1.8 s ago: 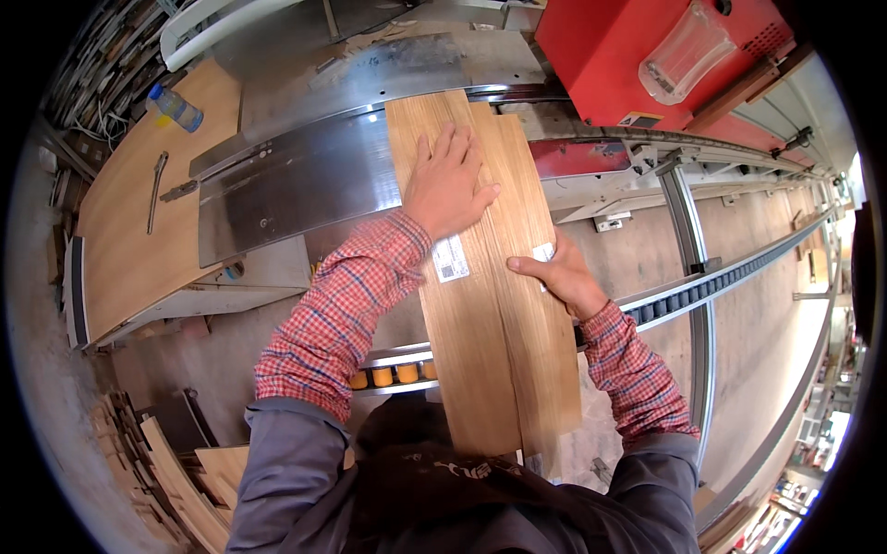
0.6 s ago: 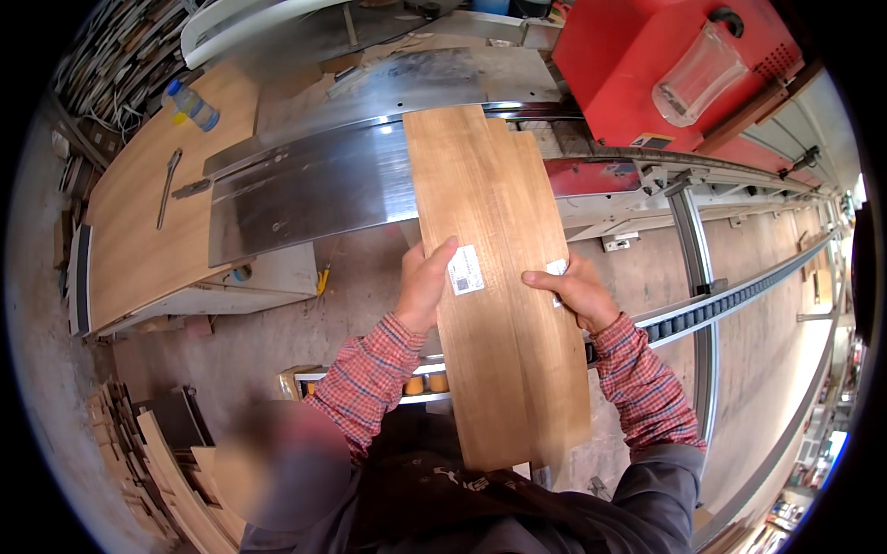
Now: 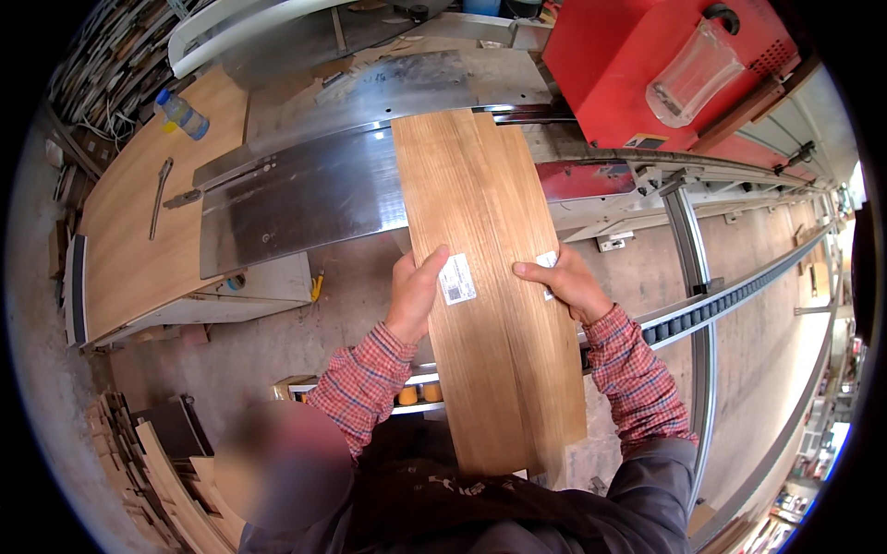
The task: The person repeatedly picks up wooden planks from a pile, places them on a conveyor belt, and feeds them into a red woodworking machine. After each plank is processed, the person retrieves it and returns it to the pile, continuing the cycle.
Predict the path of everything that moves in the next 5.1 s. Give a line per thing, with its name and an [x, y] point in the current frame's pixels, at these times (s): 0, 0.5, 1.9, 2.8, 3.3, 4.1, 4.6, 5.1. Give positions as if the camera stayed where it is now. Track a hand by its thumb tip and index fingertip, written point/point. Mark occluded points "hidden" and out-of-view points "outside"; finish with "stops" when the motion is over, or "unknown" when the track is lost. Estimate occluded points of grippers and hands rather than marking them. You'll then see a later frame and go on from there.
bunch of labelled wooden planks held side by side: [491, 288] [495, 284] [503, 280] [503, 258] [551, 236] [696, 231] [735, 227] [754, 226]
left hand: [443, 246]/[449, 244] [441, 247]/[448, 244] [440, 248]/[447, 243] [440, 229]/[449, 224] [470, 225]/[475, 224] [590, 204]/[586, 202] [660, 193]/[654, 191] [696, 188]/[690, 187]
right hand: [516, 269]/[517, 249] [512, 252]/[512, 238] [508, 221]/[512, 231] [512, 214]/[509, 223] [537, 211]/[538, 227] [637, 197]/[624, 209] [686, 189]/[678, 201] [715, 185]/[710, 196]

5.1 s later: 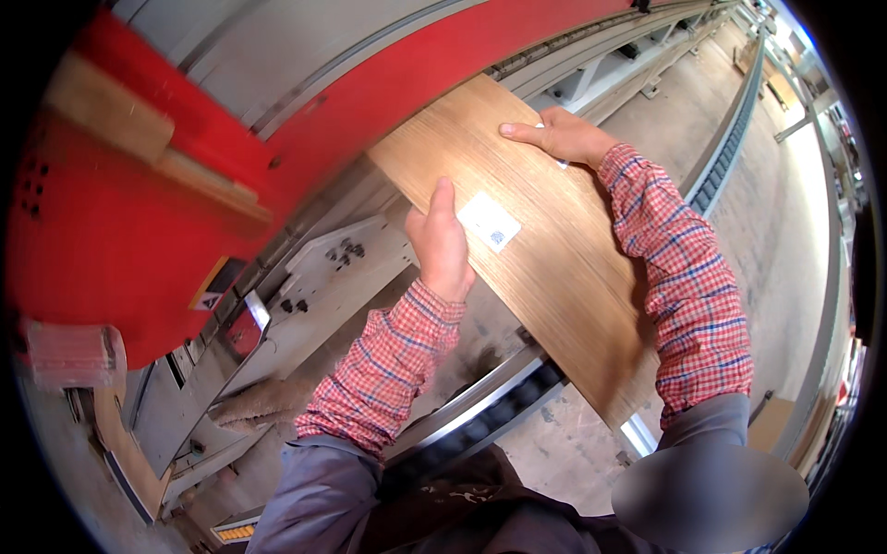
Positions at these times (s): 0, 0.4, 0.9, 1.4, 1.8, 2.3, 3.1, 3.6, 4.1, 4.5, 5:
bunch of labelled wooden planks held side by side: [534, 229] [630, 164] outside hidden hidden hidden hidden hidden hidden hidden hidden
left hand: [442, 179]/[449, 174] [540, 119]/[545, 121] [483, 364]/[525, 303] outside outside outside outside outside outside outside outside
right hand: [500, 130]/[530, 135] [623, 154]/[637, 106] [438, 543]/[379, 465] [382, 491]/[366, 474] [359, 535]/[348, 523] outside outside outside outside outside outside

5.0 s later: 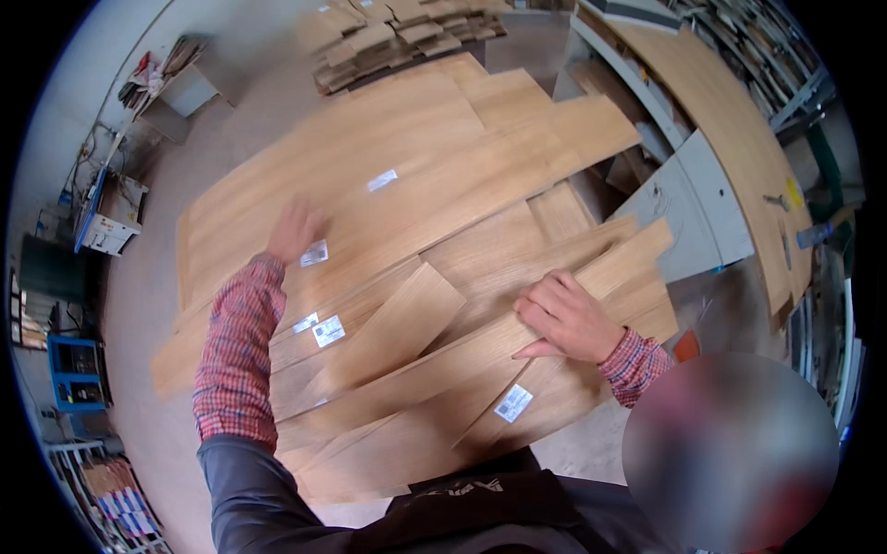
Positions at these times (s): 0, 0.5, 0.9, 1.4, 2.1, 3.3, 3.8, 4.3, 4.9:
long narrow plain wooden strip: [478, 343] [474, 331] [520, 344] stops
pair of long narrow labelled wooden strips: hidden hidden [409, 186] [419, 185] [416, 179] [387, 166] [433, 252] [464, 435] [594, 482]
left hand: [318, 216]/[309, 194] [369, 229]/[357, 203] [381, 249]/[371, 222] [363, 219]/[354, 179] [366, 207]/[356, 175] [331, 203]/[316, 187] [300, 327]/[287, 288] [396, 471]/[395, 472] [564, 503]/[567, 492]
right hand: [525, 353]/[525, 309] [518, 319]/[515, 281] [548, 204]/[560, 168] [575, 206]/[587, 184] [590, 187]/[604, 166] [607, 289]/[621, 260] [421, 243]/[400, 249] [555, 375]/[498, 360] [662, 433]/[633, 417]

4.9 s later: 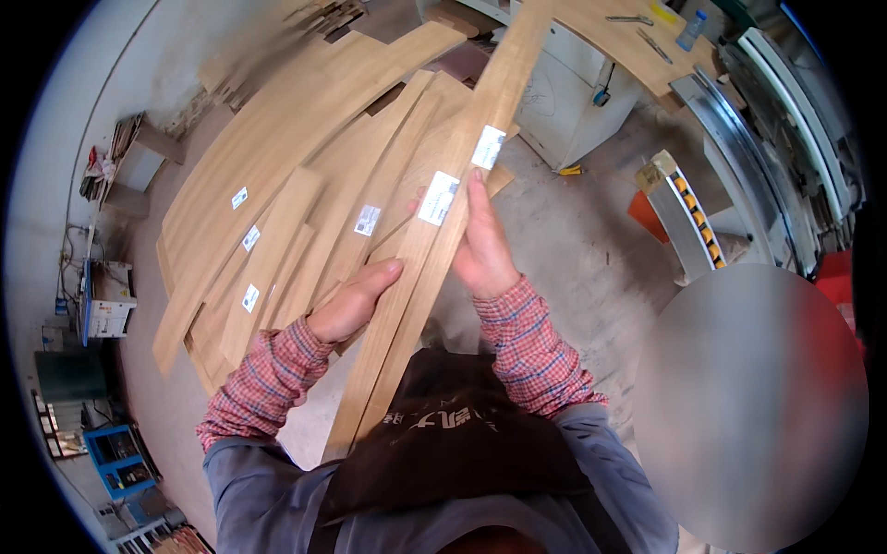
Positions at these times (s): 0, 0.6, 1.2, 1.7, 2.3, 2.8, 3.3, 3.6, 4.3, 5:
long narrow plain wooden strip: [349, 191] [349, 191] [349, 191] [342, 196] [443, 130] [673, 231] [663, 258] [660, 272] [714, 338] [762, 351]
pair of long narrow labelled wooden strips: [432, 242] [466, 293] [461, 307] [503, 205] [676, 205] [683, 259] [676, 249] [672, 244] [726, 340] [740, 378]
short wide labelled wooden plank: [270, 249] [270, 249] [270, 249] [270, 249] [270, 249] [270, 249] [270, 249] [276, 234] [401, 107] [684, 180]
left hand: [396, 260]/[422, 270] [453, 287]/[444, 292] [369, 265]/[354, 259] [301, 273]/[284, 269] [391, 276]/[389, 267] [652, 293]/[640, 273] [578, 290]/[554, 239] [279, 275]/[249, 254] [369, 173]/[357, 132] [712, 182]/[698, 142]
right hand: [474, 171]/[438, 171] [532, 209]/[495, 207] [520, 211]/[495, 218] [593, 109]/[579, 120] [718, 98]/[711, 113] [717, 186]/[687, 194] [671, 209]/[660, 206] [657, 223]/[651, 226] [706, 364]/[702, 350] [706, 427]/[699, 410]

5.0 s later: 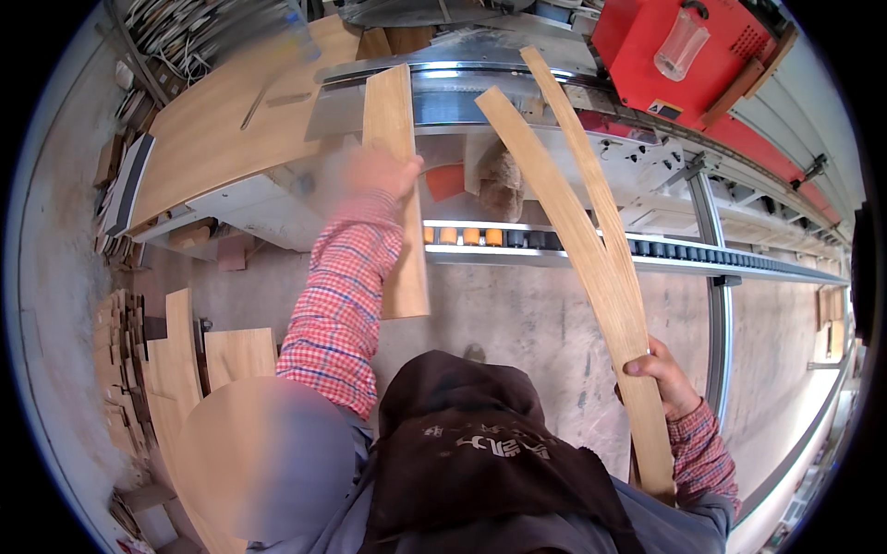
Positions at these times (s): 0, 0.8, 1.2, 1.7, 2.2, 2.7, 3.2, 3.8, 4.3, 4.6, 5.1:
long narrow plain wooden strip: [599, 284] [545, 258] [524, 243] [529, 225] [534, 224] [538, 214] [548, 203] [538, 219] [561, 209] [561, 202] [556, 201]
pair of long narrow labelled wooden strips: [624, 277] [568, 268] [562, 253] [562, 240] [572, 242] [572, 233] [575, 224] [564, 230] [585, 219] [584, 214] [578, 213]
short wide labelled wooden plank: [395, 194] [404, 156] stops
left hand: [415, 160]/[373, 144] [574, 191]/[573, 148] [552, 156]/[555, 119] [556, 149]/[557, 115] [565, 152]/[567, 121] [568, 150]/[569, 120] [575, 136]/[570, 107] [526, 142]/[519, 146] [548, 143]/[544, 146] stops
right hand: [628, 369]/[615, 344] [555, 357]/[546, 338] [579, 321]/[549, 339] [595, 328]/[566, 348] [604, 328]/[579, 360] [575, 155]/[566, 172] [565, 174]/[560, 178] [558, 172]/[553, 181] [580, 173]/[569, 183] [579, 172]/[568, 179] [575, 171]/[564, 177]

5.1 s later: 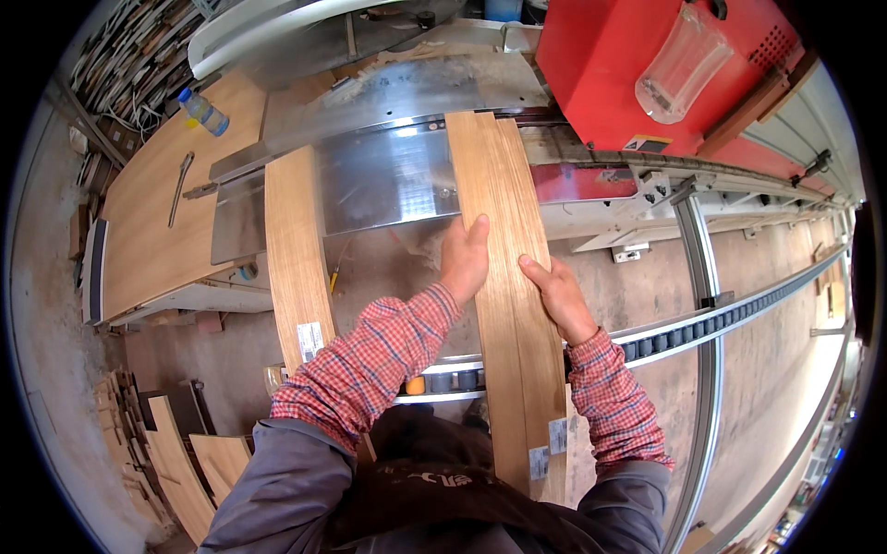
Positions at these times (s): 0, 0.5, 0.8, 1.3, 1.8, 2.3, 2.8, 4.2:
short wide labelled wooden plank: [301, 298] [301, 298] [301, 298] [301, 298] [301, 298] [301, 298] [301, 298] [438, 297]
left hand: [483, 216]/[483, 217] [485, 215]/[486, 215] [485, 218]/[486, 217] [493, 220]/[489, 215] [505, 223]/[497, 214] [506, 223]/[499, 215] [501, 217]/[498, 210] [431, 256]/[440, 253]
right hand: [524, 258]/[513, 257] [526, 259]/[516, 259] [527, 258]/[516, 259] [525, 248]/[513, 252] [526, 246]/[513, 255] [524, 238]/[517, 252] [504, 257]/[515, 229] [504, 251]/[505, 241]

